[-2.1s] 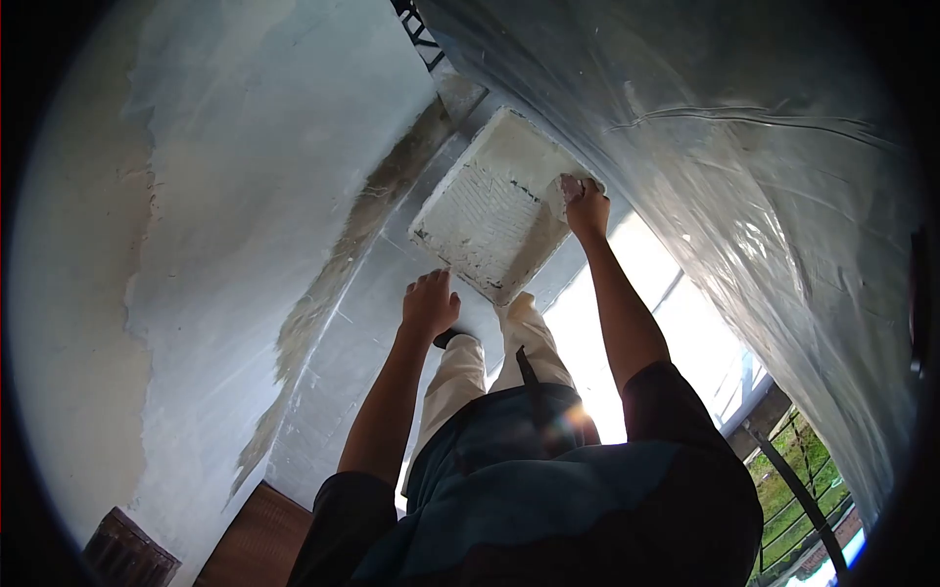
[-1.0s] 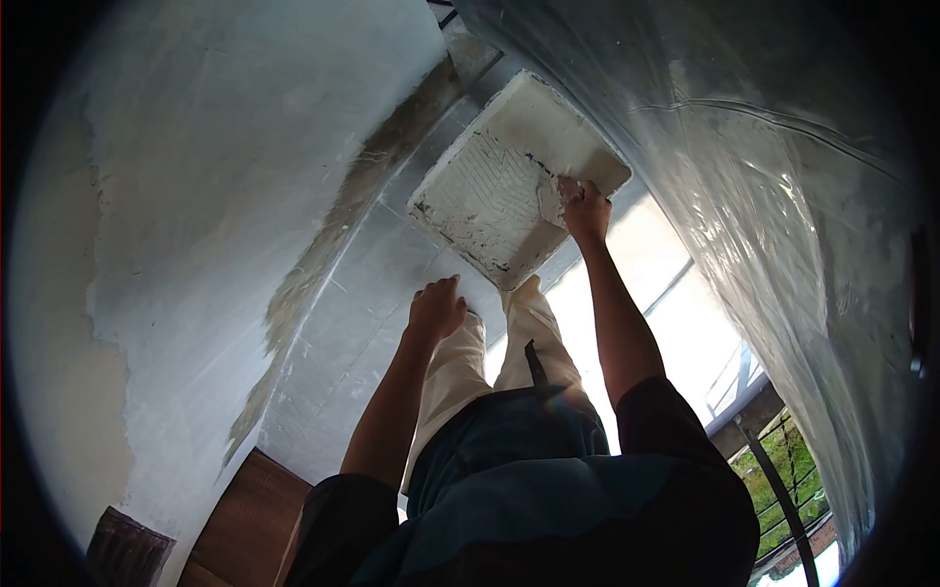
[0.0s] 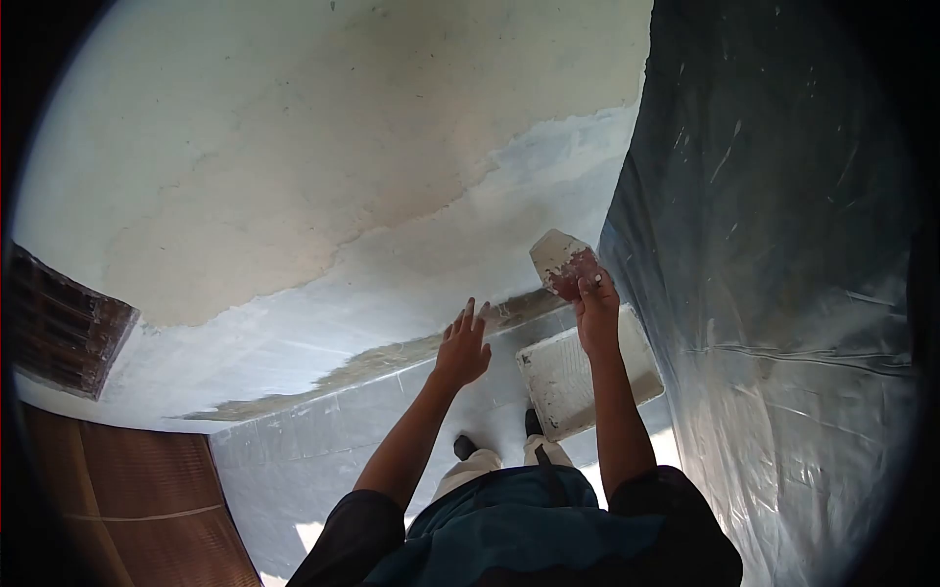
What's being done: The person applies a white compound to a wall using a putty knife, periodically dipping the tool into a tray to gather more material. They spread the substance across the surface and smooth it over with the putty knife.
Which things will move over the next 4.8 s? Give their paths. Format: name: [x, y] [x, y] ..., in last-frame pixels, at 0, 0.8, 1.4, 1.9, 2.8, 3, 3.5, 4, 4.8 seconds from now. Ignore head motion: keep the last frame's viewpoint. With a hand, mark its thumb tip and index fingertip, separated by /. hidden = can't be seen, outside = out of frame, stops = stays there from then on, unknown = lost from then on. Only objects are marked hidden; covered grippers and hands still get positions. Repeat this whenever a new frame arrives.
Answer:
red putty knife coated in white compound: [564, 264] [515, 186] [516, 196] [536, 195] [540, 148] [536, 149] [540, 156] [544, 150] [556, 144]
left hand: [487, 348]/[485, 306] [437, 286]/[446, 242] [433, 284]/[443, 245] [444, 288]/[447, 243] unknown
right hand: [581, 280]/[579, 262] [522, 223]/[506, 199] [514, 222]/[503, 205] [557, 201]/[549, 188] [559, 152]/[559, 130] [556, 152]/[557, 133] [559, 154]/[561, 137] [561, 150]/[561, 135] [574, 142]/[575, 126]

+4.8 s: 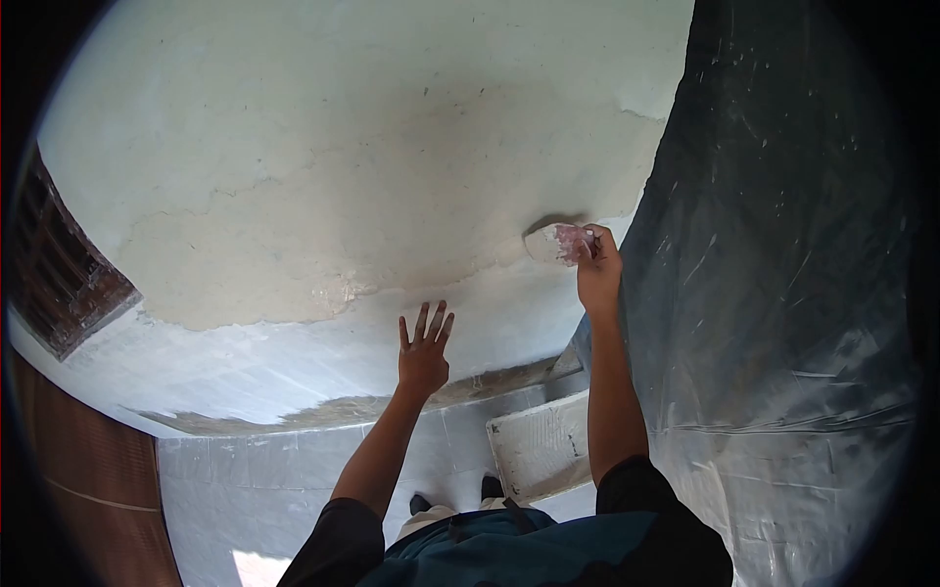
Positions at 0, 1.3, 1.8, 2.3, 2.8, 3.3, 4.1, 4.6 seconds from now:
red putty knife coated in white compound: [561, 244] [514, 257] [536, 256] [569, 244] [565, 239] [546, 246] [563, 229] [564, 230]
right hand: [576, 243]/[579, 230] [533, 260]/[537, 249] [549, 260]/[553, 247] [579, 248]/[583, 237] [577, 241]/[579, 228] [568, 242]/[567, 230] [569, 235]/[570, 219] [579, 231]/[580, 217]

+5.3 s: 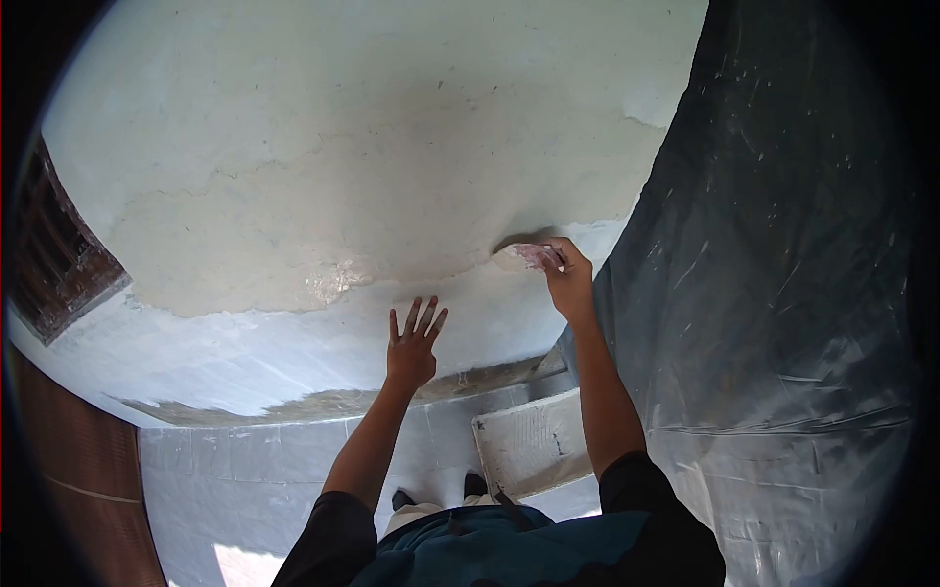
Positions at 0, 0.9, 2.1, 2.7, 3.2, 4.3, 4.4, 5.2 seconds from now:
red putty knife coated in white compound: [529, 257] [565, 256] [563, 330] [561, 468] [544, 493] [568, 494] [570, 487] [576, 437]
right hand: [549, 253]/[549, 241] [574, 261]/[581, 249] [574, 341]/[579, 332] [568, 472]/[571, 469] [553, 498]/[553, 497] [572, 502]/[576, 503] [574, 492]/[579, 490] [579, 437]/[582, 433]

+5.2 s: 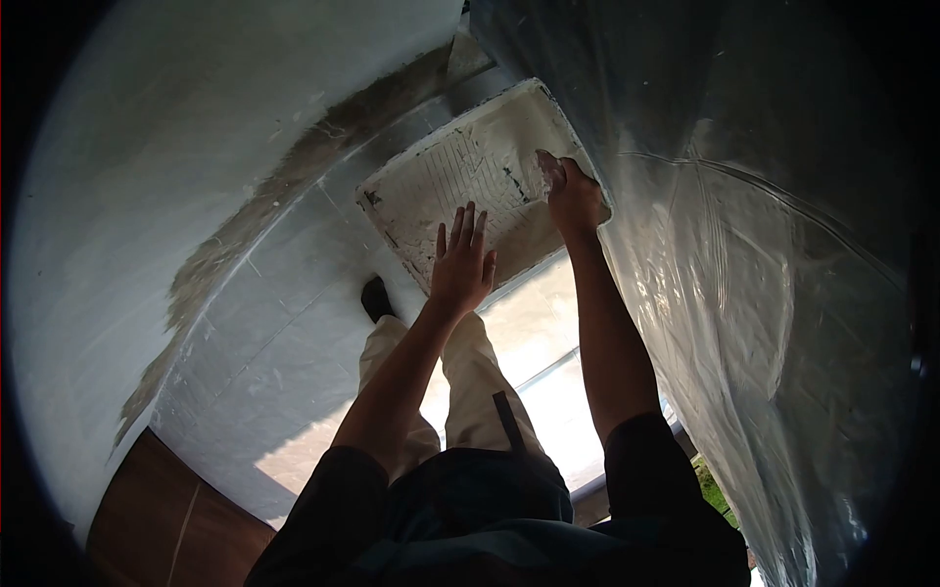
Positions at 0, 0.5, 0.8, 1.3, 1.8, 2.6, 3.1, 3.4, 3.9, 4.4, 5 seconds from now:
red putty knife coated in white compound: [549, 173] [543, 182] [529, 211] [467, 231] [266, 198] hidden hidden hidden [90, 87] hidden hidden
left hand: [491, 253]/[482, 212] [484, 260]/[474, 220] [471, 270]/[461, 229] [338, 267]/[303, 208] unknown
right hand: [556, 173]/[558, 165] [553, 174]/[558, 171] [544, 199]/[545, 191] [499, 239]/[498, 219] [304, 246]/[280, 180] unknown

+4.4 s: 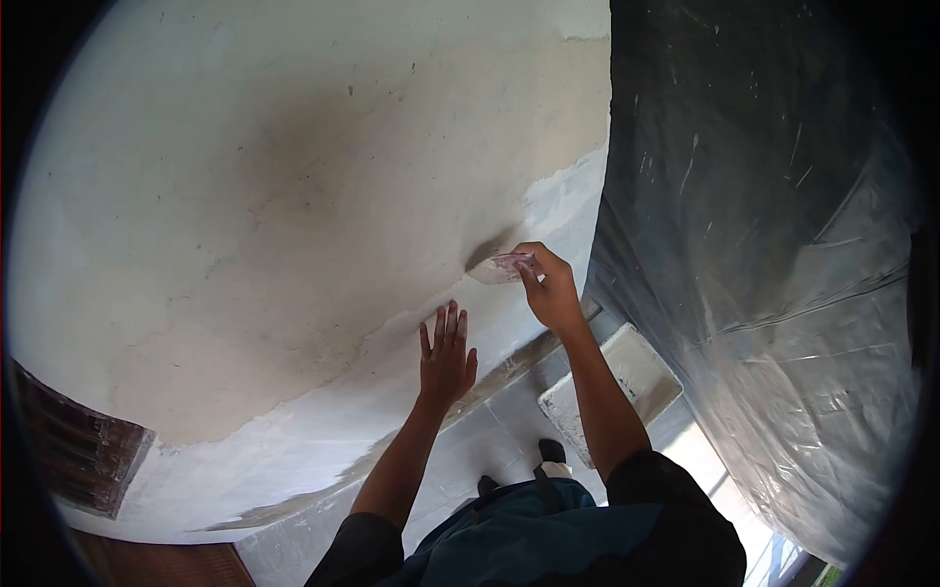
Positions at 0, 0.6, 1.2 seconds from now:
red putty knife coated in white compound: [502, 269] [520, 236] [527, 236]
right hand: [519, 266]/[516, 250] [533, 236]/[531, 220] [536, 233]/[533, 220]

